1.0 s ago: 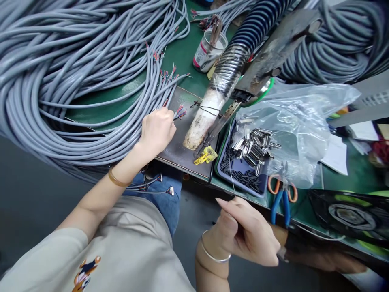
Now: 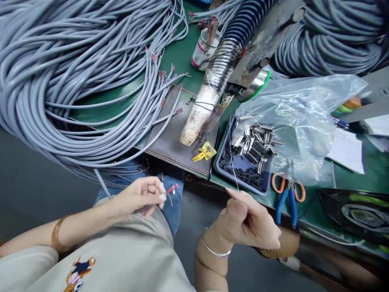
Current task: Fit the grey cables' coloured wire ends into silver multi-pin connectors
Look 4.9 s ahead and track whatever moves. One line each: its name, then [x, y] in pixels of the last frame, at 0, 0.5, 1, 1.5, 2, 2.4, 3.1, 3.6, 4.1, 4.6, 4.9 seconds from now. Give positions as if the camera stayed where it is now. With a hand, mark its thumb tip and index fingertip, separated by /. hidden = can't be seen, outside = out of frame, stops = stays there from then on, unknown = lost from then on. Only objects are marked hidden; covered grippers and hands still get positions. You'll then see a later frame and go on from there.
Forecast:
grey cable with coloured wire ends: [165, 193] [181, 168] [179, 170] [180, 169] [179, 165] [182, 169] [182, 170] [182, 170] [179, 166] [180, 170] [181, 172]
thin solder wire: [232, 162] [210, 147] [209, 150] [209, 149] [207, 149] [212, 149] [212, 152] [212, 152] [207, 153] [206, 153] [202, 154]
left hand: [172, 199]/[162, 197] [187, 175]/[180, 170] [183, 173]/[182, 173] [182, 172]/[184, 174] [184, 170]/[179, 167] [191, 178]/[184, 173] [191, 178]/[183, 172] [191, 180]/[183, 173] [185, 171]/[178, 169] [185, 174]/[179, 172] [187, 177]/[180, 176]
right hand: [234, 200]/[235, 190] [188, 170]/[183, 172] [188, 170]/[185, 171] [189, 172]/[186, 173] [199, 168]/[194, 168] [187, 171]/[184, 169] [187, 173]/[186, 175] [188, 173]/[188, 176] [200, 174]/[199, 168] [191, 176]/[188, 175] [191, 175]/[189, 178]

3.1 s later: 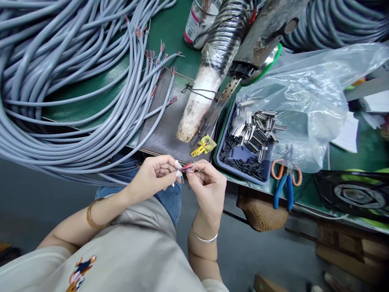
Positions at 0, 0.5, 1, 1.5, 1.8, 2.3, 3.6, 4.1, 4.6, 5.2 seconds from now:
grey cable with coloured wire ends: [181, 170] [181, 170] [176, 166] [178, 169] [179, 173] [180, 174] [177, 166] [162, 168] [150, 166] [163, 165]
silver multi-pin connector: hidden hidden hidden hidden hidden hidden hidden hidden [252, 142] [270, 157]
thin solder wire: [211, 146] [212, 146] [207, 148] [205, 149] [201, 150] [209, 149] [203, 151] [237, 134] hidden hidden
left hand: [191, 179]/[181, 171] [191, 181]/[181, 172] [184, 171]/[176, 169] [184, 175]/[177, 172] [186, 178]/[178, 175] [187, 181]/[179, 177] [184, 168]/[178, 170] [170, 183]/[159, 182] [152, 171]/[148, 170] [172, 168]/[164, 168]
right hand: [186, 171]/[184, 173] [187, 171]/[186, 174] [199, 172]/[199, 166] [190, 173]/[187, 173] [190, 174]/[188, 176] [188, 172]/[188, 177] [186, 178]/[184, 181] [248, 170]/[254, 178] [248, 147]/[255, 151] [268, 155]/[285, 167]

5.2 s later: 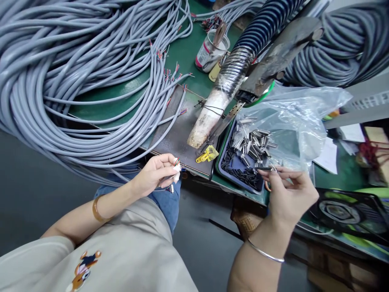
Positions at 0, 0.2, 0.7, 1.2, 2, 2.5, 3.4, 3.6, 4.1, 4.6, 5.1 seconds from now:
grey cable with coloured wire ends: [176, 165] [177, 164] [181, 165] [175, 165] [171, 160] [185, 163] [187, 158] stops
silver multi-pin connector: [265, 169] [280, 168] [244, 172] [218, 170] [214, 171] [204, 168] [204, 158] stops
thin solder wire: hidden hidden [233, 145] [214, 158] [220, 149] [215, 155] hidden hidden hidden hidden hidden
left hand: [186, 168]/[175, 168] [188, 167]/[177, 169] [191, 169]/[181, 170] [179, 169]/[172, 168] [174, 165]/[168, 164] [199, 172]/[187, 169] [199, 161]/[191, 162] [202, 160]/[192, 161] [201, 162]/[192, 162] [196, 160]/[191, 162] [195, 158]/[194, 162]
right hand: [263, 167]/[278, 178] [278, 168]/[290, 184] [243, 179]/[249, 182] [216, 180]/[217, 183] [213, 179]/[215, 183] [209, 174]/[210, 179] [205, 164]/[206, 169] [204, 162]/[206, 168] [204, 165]/[205, 171] [203, 164]/[205, 170] [202, 162]/[202, 167]

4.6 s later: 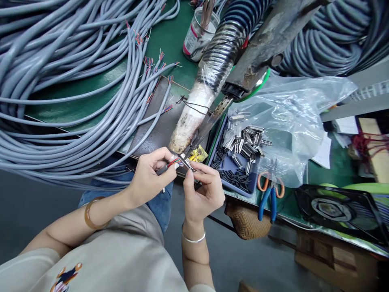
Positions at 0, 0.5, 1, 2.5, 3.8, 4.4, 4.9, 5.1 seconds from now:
right hand: [187, 170]/[188, 176] [185, 167]/[185, 174] [188, 172]/[188, 177] [185, 167]/[187, 171] [219, 190]/[225, 188] [183, 172]/[185, 179] [184, 167]/[185, 172] [182, 170]/[182, 175]

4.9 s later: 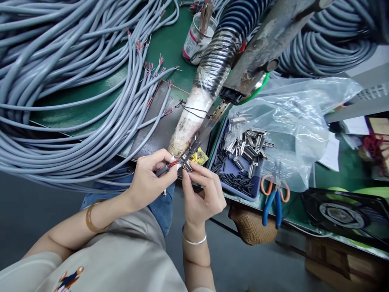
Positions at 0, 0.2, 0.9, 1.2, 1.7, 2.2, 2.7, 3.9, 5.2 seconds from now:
grey cable with coloured wire ends: [168, 166] [168, 166] [164, 174] [156, 178] [159, 179] [162, 177] [163, 177] [162, 180] [171, 168]
silver multi-pin connector: [187, 165] [183, 166] [179, 173] [172, 179] [176, 178] [177, 176] [178, 175] [178, 179] [184, 166]
thin solder wire: hidden hidden [207, 174] [218, 174] [201, 163] [200, 163] [199, 162] [201, 167] [204, 152]
left hand: [177, 165]/[172, 171] [176, 167]/[171, 171] [166, 179]/[165, 176] [153, 184]/[154, 181] [159, 184]/[157, 181] [170, 182]/[162, 177] [170, 181]/[163, 177] [170, 188]/[161, 184] [179, 169]/[172, 173]
right hand: [184, 171]/[185, 176] [182, 174]/[182, 179] [211, 199]/[209, 201] [214, 221]/[235, 227] [177, 187]/[179, 193] [180, 185]/[181, 190] [182, 183]/[184, 188] [181, 188]/[183, 193] [185, 174]/[188, 180]

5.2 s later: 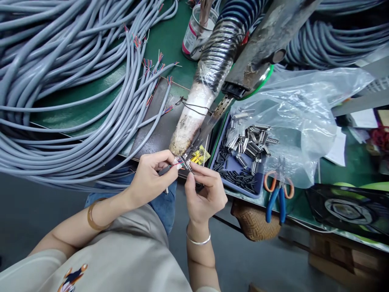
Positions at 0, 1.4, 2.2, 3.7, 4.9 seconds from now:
thin solder wire: [205, 149] [209, 153] hidden hidden [204, 162]
left hand: [180, 167]/[174, 172] [182, 179]/[175, 176] [177, 163]/[177, 169] [179, 165]/[174, 169] [180, 175]/[170, 173]
right hand: [187, 172]/[189, 178] [195, 180]/[197, 184] [184, 170]/[185, 173] [185, 168]/[187, 173] [196, 183]/[200, 184]

